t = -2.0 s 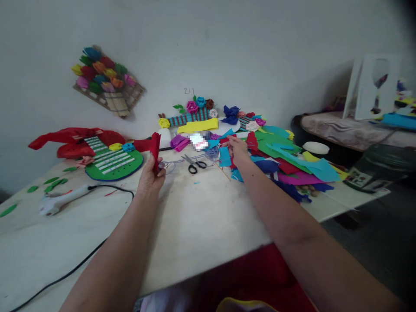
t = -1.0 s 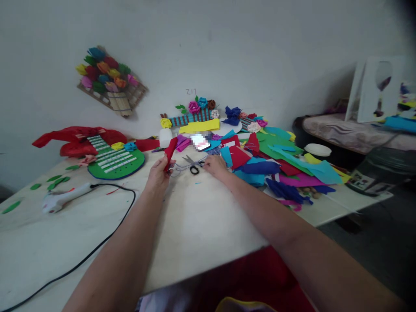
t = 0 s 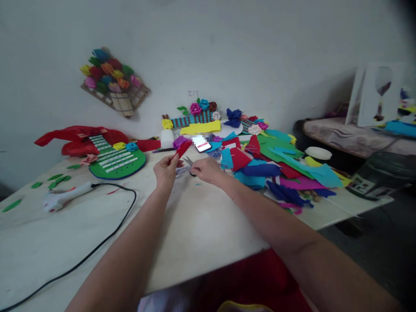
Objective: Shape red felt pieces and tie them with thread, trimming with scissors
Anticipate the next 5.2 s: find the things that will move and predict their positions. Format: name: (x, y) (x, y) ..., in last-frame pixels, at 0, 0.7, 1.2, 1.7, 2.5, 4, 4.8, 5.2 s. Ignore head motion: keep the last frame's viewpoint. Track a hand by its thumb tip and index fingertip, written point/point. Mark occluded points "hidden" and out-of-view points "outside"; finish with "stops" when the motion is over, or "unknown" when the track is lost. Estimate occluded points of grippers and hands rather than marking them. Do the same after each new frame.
folded red felt piece: (182, 150) (189, 157) (166, 153) (179, 154) (190, 165) (198, 177) (190, 163) (190, 160)
pale purple thread: (183, 170) (179, 171) (177, 171) (179, 171) (186, 184) (196, 176) (186, 164) (185, 164)
left hand: (179, 155)/(180, 157) (185, 161)/(185, 164) (163, 157)/(165, 160) (175, 158)/(175, 161) (189, 166)/(187, 169) (193, 177)/(193, 178) (186, 165)/(185, 166) (187, 162)/(186, 166)
right hand: (192, 168)/(193, 170) (182, 177)/(182, 179) (197, 163)/(198, 165) (191, 166)/(191, 168) (195, 165)/(196, 167) (200, 164)/(201, 165) (195, 164)/(192, 163) (193, 168)/(190, 169)

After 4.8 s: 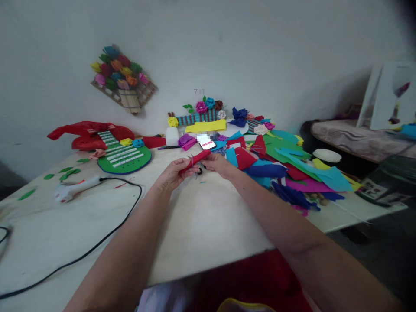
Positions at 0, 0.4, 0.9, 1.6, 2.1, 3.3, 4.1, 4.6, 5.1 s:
right hand: (199, 162)/(197, 161) (197, 165)/(195, 166) (196, 163)/(195, 166) (196, 162)/(197, 166) (197, 162)/(198, 167) (198, 166)/(199, 170) stops

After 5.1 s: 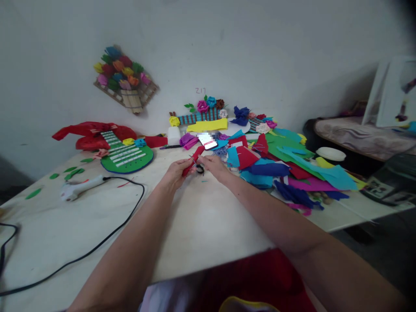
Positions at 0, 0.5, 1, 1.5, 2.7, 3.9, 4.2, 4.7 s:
folded red felt piece: (194, 159) (192, 160) (189, 160) (196, 162) (206, 166) (198, 164) (199, 163) (196, 160)
pale purple thread: (194, 163) (193, 164) (193, 163) (194, 167) (203, 171) (201, 168) (202, 167) (200, 165)
left hand: (193, 161)/(194, 160) (191, 160)/(191, 161) (189, 161)/(189, 162) (196, 164)/(192, 166) (204, 170)/(203, 172) (203, 166)/(202, 163) (205, 166)/(202, 165) (203, 162)/(199, 163)

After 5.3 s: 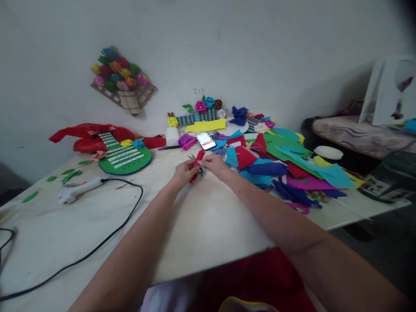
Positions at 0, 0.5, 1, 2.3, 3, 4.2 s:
left hand: (203, 168)/(200, 168) (201, 165)/(196, 168) (198, 160)/(194, 163) (199, 160)/(197, 161) (197, 163)/(196, 163) (197, 165)/(196, 166)
right hand: (198, 161)/(201, 166) (199, 160)/(202, 167) (198, 162)/(198, 165) (206, 147)/(212, 156) (206, 148)/(212, 154) (203, 150)/(208, 157)

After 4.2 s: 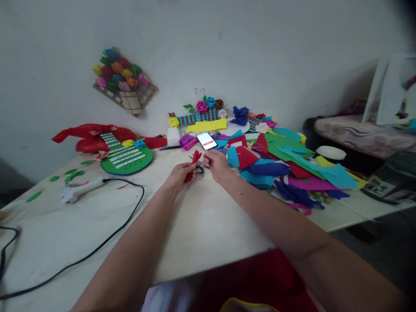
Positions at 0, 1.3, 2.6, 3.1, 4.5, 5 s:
folded red felt piece: (193, 164) (193, 167) (197, 154) (192, 158) (191, 162) (190, 161)
left hand: (198, 165)/(197, 166) (197, 171)/(196, 168) (198, 164)/(199, 163) (194, 160)/(195, 158) stops
right hand: (204, 150)/(209, 157) (202, 154)/(202, 158) (205, 155)/(206, 157) (209, 148)/(211, 153) (209, 155)/(210, 152) (195, 173)/(198, 172)

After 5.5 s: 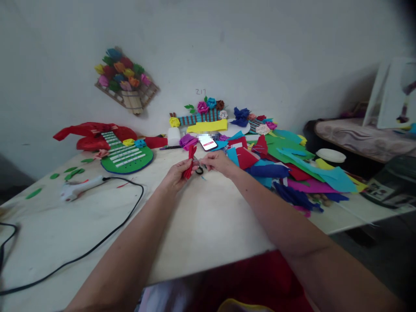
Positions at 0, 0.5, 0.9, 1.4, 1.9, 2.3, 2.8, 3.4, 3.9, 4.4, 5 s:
folded red felt piece: (190, 161) (189, 161) (193, 165) (194, 171) (194, 180) (194, 180) (195, 179) (199, 178) (195, 176) (197, 182) (202, 183)
left hand: (191, 163)/(193, 160) (191, 163)/(192, 160) (195, 167)/(196, 165) (201, 169)/(198, 164) (203, 173)/(200, 173) (202, 176)/(200, 175) (202, 174)/(199, 177) (202, 172)/(199, 175) (196, 169)/(194, 172) (199, 170)/(195, 173) (200, 167)/(196, 170)
right hand: (200, 160)/(204, 167) (202, 161)/(206, 166) (201, 163)/(204, 168) (197, 163)/(197, 167) (196, 165)/(199, 169) (197, 166)/(199, 170) (197, 167)/(200, 171) (205, 159)/(200, 156) (211, 155)/(210, 160) (200, 174)/(199, 175) (198, 174)/(198, 174)

